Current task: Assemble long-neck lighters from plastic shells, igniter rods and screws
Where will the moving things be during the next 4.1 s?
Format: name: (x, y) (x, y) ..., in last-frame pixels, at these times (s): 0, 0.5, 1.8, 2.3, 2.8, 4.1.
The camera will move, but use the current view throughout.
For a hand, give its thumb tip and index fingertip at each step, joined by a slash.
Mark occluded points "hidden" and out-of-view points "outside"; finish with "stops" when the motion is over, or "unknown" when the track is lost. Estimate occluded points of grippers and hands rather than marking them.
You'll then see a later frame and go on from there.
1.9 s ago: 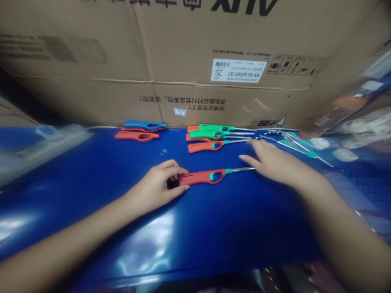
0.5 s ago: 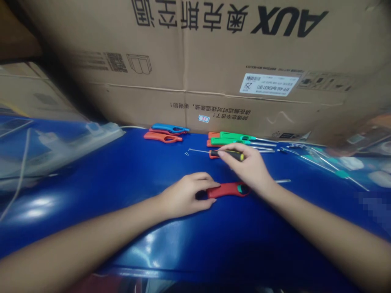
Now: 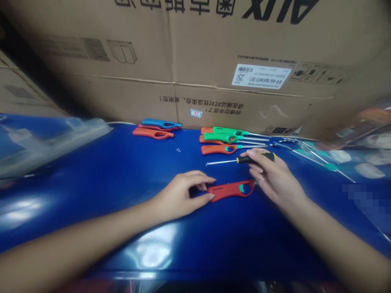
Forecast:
red long-neck lighter: (236, 190) (237, 186) (228, 188) (237, 190) (233, 190) (237, 194)
black and yellow screwdriver: (249, 159) (248, 166) (250, 175) (262, 166) (254, 174) (233, 158)
small silver screw: (206, 164) (210, 186) (218, 208) (217, 193) (216, 192) (219, 194)
left hand: (213, 196)/(218, 181) (216, 190)/(215, 187) (219, 216)/(217, 217) (217, 204)/(222, 184) (215, 203)/(225, 187) (216, 203)/(226, 189)
right hand: (249, 151)/(252, 154) (251, 152)/(251, 159) (247, 189)/(261, 153) (253, 175)/(284, 143) (243, 185)/(274, 155) (233, 170)/(229, 129)

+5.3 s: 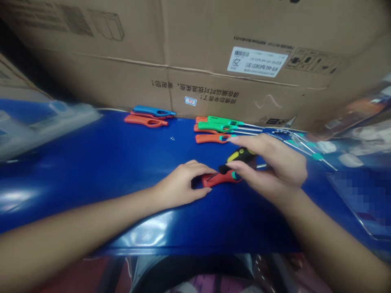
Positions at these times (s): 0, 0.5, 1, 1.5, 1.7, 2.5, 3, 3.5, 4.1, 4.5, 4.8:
black and yellow screwdriver: (235, 159) (231, 155) (229, 153) (230, 159) (229, 159) (227, 155) (228, 157) (232, 163) (223, 163) (227, 158) (227, 156)
right hand: (229, 163)/(224, 142) (237, 157)/(226, 127) (231, 158)/(224, 124) (230, 163)/(228, 131) (230, 164)/(225, 136) (233, 158)/(222, 128) (230, 161)/(225, 137) (224, 170)/(221, 148) (225, 171)/(217, 146) (232, 161)/(222, 139) (234, 160)/(224, 127)

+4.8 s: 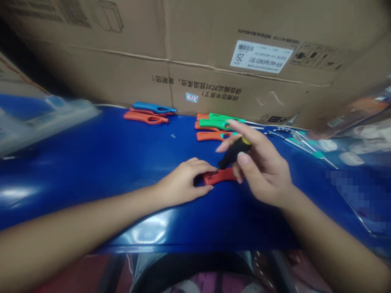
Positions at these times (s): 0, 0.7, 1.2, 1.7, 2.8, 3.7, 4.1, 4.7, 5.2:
red long-neck lighter: (226, 175) (225, 176) (226, 175) (221, 178) (214, 180) (223, 176) (231, 153) (226, 116) (228, 117)
black and yellow screwdriver: (232, 154) (229, 160) (238, 156) (231, 161) (230, 163) (302, 130) (283, 147) (279, 145) (279, 143)
left hand: (212, 187)/(219, 174) (211, 187)/(218, 176) (212, 187)/(219, 173) (212, 187)/(217, 177) (214, 184)/(216, 182) (201, 179)/(207, 166) (214, 156)/(214, 151) (215, 116)/(215, 113) (214, 116)/(216, 112)
right hand: (238, 157)/(229, 123) (235, 167)/(222, 140) (228, 161)/(230, 142) (228, 166)/(221, 147) (223, 179)/(215, 150) (283, 129)/(303, 130) (284, 151)/(285, 148) (279, 146)/(280, 147) (275, 146)/(281, 143)

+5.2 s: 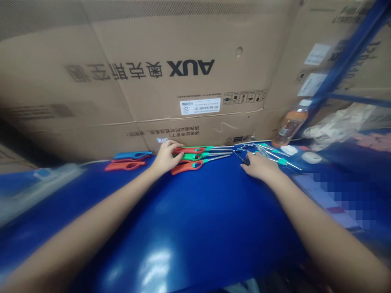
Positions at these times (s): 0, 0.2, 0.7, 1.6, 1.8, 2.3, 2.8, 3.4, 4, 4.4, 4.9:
black and yellow screwdriver: (244, 160) (244, 161) (244, 160) (248, 166) stops
blue lighter shell half: (133, 156) (133, 156) (133, 156) (152, 155) (187, 187) (191, 190) (194, 189) (187, 187) (190, 187) (193, 185) (192, 185)
blue lighter shell half: (133, 154) (133, 154) (133, 154) (152, 152) (187, 184) (191, 187) (193, 186) (196, 190) (194, 205) (177, 200) (177, 200)
left hand: (182, 152)/(184, 148) (183, 154)/(184, 151) (181, 154)/(182, 154) (152, 159)/(152, 161) (184, 190)/(184, 191) (185, 192)/(187, 180) (187, 194)/(188, 182) (186, 194)/(187, 182) (189, 195)/(188, 184) (187, 200)/(193, 193) (183, 196)/(191, 191)
right hand: (242, 164)/(247, 160) (241, 164)/(247, 159) (241, 164)/(246, 159) (222, 162)/(220, 153) (202, 191)/(196, 180) (207, 196)/(208, 194) (210, 193)/(212, 190) (213, 178)/(213, 175) (211, 196)/(216, 194) (234, 156)/(232, 156) (252, 153)/(255, 148)

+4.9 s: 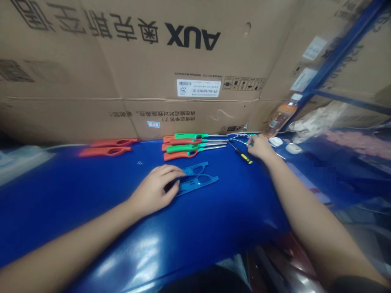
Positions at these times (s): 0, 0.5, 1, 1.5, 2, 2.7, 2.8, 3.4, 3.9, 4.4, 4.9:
blue lighter shell half: (192, 170) (171, 172) stops
blue lighter shell half: (197, 184) (197, 184) (197, 184) (197, 184) (197, 184) (197, 184) (197, 184) (197, 184) (197, 184) (197, 184) (177, 188)
igniter rod with wires: (252, 140) (249, 133) (216, 147) (195, 175) (195, 176) (192, 181) (192, 182) (196, 180) (195, 183) (195, 184) (194, 186)
left hand: (179, 182)/(188, 177) (186, 193)/(190, 182) (165, 194)/(172, 178) (169, 191)/(170, 184) (169, 191)/(176, 185) (169, 186)/(173, 182) (168, 187)/(173, 182) (172, 210)/(182, 200) (174, 213)/(187, 209) (174, 215)/(186, 209) (171, 187)/(173, 184)
right hand: (244, 143)/(247, 138) (246, 135)/(246, 133) (217, 154)/(216, 153) (195, 177)/(196, 178) (196, 179)/(196, 181) (200, 185)/(190, 184) (200, 185)/(189, 185) (199, 183)/(194, 181) (199, 185)/(194, 186) (199, 185)/(194, 189) (203, 188)/(193, 191)

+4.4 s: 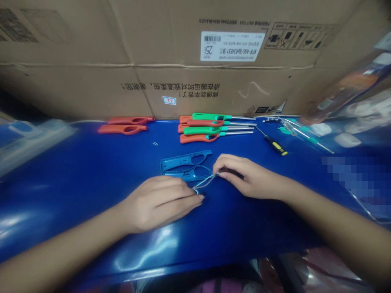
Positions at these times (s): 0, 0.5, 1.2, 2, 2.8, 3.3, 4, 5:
blue lighter shell half: (191, 173) (194, 175) (196, 171) (198, 175) (201, 177) (201, 177) (201, 179) (203, 180)
left hand: (192, 206)/(207, 203) (188, 173)/(190, 170) (187, 171)/(192, 167) (188, 175)/(194, 169) (189, 182)/(198, 173) (189, 187)/(196, 174) (191, 187)/(198, 177) (195, 189)/(204, 177)
right hand: (221, 175)/(215, 179) (225, 178)/(213, 180) (223, 172)/(214, 170) (222, 177)/(220, 177) (224, 178)/(226, 180) (224, 176)/(222, 177) (219, 177)/(216, 173) (218, 186)/(213, 185)

